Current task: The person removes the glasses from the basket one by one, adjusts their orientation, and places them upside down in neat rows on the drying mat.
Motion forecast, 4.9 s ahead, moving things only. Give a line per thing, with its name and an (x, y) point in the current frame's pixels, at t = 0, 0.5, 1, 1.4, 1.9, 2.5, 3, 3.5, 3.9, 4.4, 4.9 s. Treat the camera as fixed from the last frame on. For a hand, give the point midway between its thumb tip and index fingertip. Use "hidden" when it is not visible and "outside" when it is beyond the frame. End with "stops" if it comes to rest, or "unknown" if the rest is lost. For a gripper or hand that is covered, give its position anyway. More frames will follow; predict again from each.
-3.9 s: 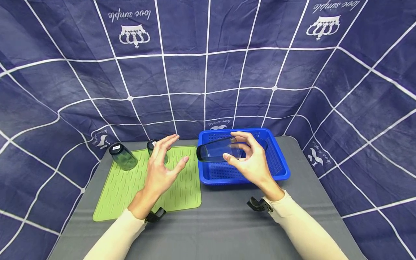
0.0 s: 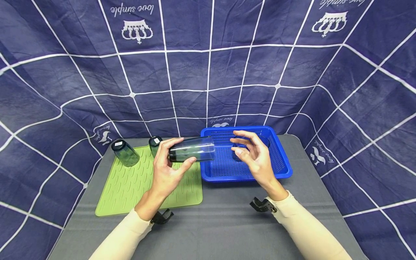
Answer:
tinted blue drinking glass: (192, 150) (187, 149) (183, 148) (179, 148) (176, 148) (177, 147) (179, 147) (180, 146) (182, 147) stops
left hand: (185, 150) (180, 149) (176, 148) (172, 147) (169, 145) (169, 144) (174, 144) (177, 142) (179, 142) (182, 143) (183, 143)
right hand: (235, 143) (242, 141) (248, 140) (253, 139) (258, 138) (262, 136) (260, 136) (258, 137) (256, 138) (256, 140) (256, 144)

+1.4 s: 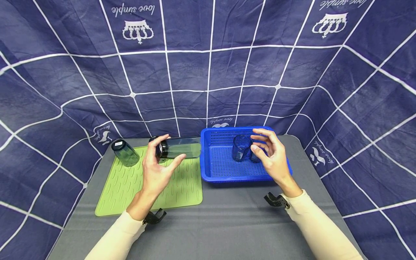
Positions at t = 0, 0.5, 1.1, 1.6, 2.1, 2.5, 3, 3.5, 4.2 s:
left hand: (172, 147) (169, 145) (169, 144) (174, 144) (177, 143) (179, 142) (182, 143) stops
right hand: (253, 139) (258, 138) (262, 137) (260, 137) (258, 137) (256, 138) (256, 140) (256, 144) (255, 147)

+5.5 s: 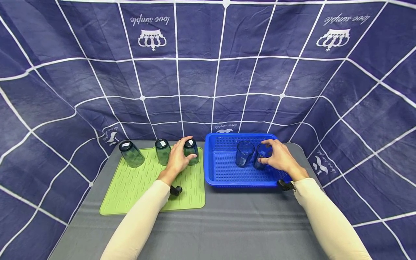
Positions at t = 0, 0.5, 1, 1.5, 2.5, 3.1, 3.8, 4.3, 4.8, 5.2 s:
tinted blue drinking glass: (263, 156) (264, 156) (268, 153) (270, 150) (270, 148) (265, 148) (255, 151) (245, 152) (237, 154) (233, 155)
left hand: (191, 146) (191, 147) (191, 147) (191, 147) (190, 145) (190, 142) (201, 144) (206, 147) (209, 150) (210, 153)
right hand: (260, 152) (262, 151) (266, 148) (269, 146) (267, 144) (263, 146) (255, 148) (248, 150) (243, 153) (241, 154)

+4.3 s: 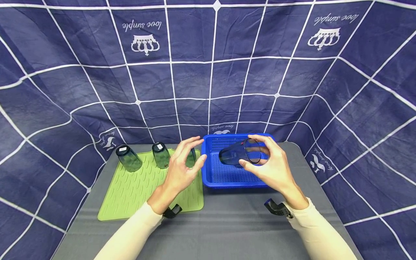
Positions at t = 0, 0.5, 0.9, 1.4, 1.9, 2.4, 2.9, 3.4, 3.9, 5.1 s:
tinted blue drinking glass: (240, 153) (232, 155) (228, 156) (223, 156) (213, 158) (206, 160) (205, 160) (203, 160) (192, 159) (173, 157)
left hand: (201, 149) (204, 152) (206, 154) (203, 154) (199, 155) (197, 156) (197, 158) (194, 157) (183, 156) (164, 157)
right hand: (243, 151) (238, 154) (236, 155) (234, 155) (226, 156) (218, 158) (218, 158) (217, 158) (224, 155) (249, 145)

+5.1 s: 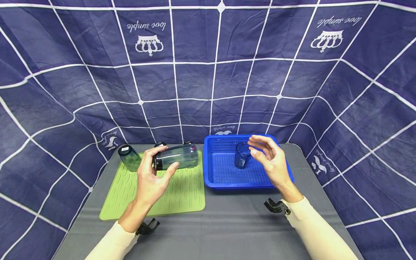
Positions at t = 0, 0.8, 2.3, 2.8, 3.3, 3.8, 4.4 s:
tinted blue drinking glass: (176, 157) (160, 161) (141, 166) (137, 169) (130, 173) (126, 175) (124, 176)
left hand: (168, 157) (150, 159) (134, 161) (130, 163) (124, 167) (120, 168) (118, 170)
right hand: (252, 146) (258, 141) (251, 139) (248, 141) (244, 146) (241, 148) (240, 151)

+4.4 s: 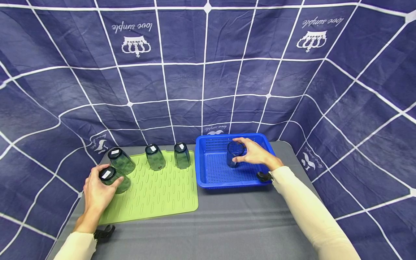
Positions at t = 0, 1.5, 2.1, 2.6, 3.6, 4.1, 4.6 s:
left hand: (108, 174) (111, 174) (113, 173) (114, 170) (136, 163) (158, 163) (173, 160)

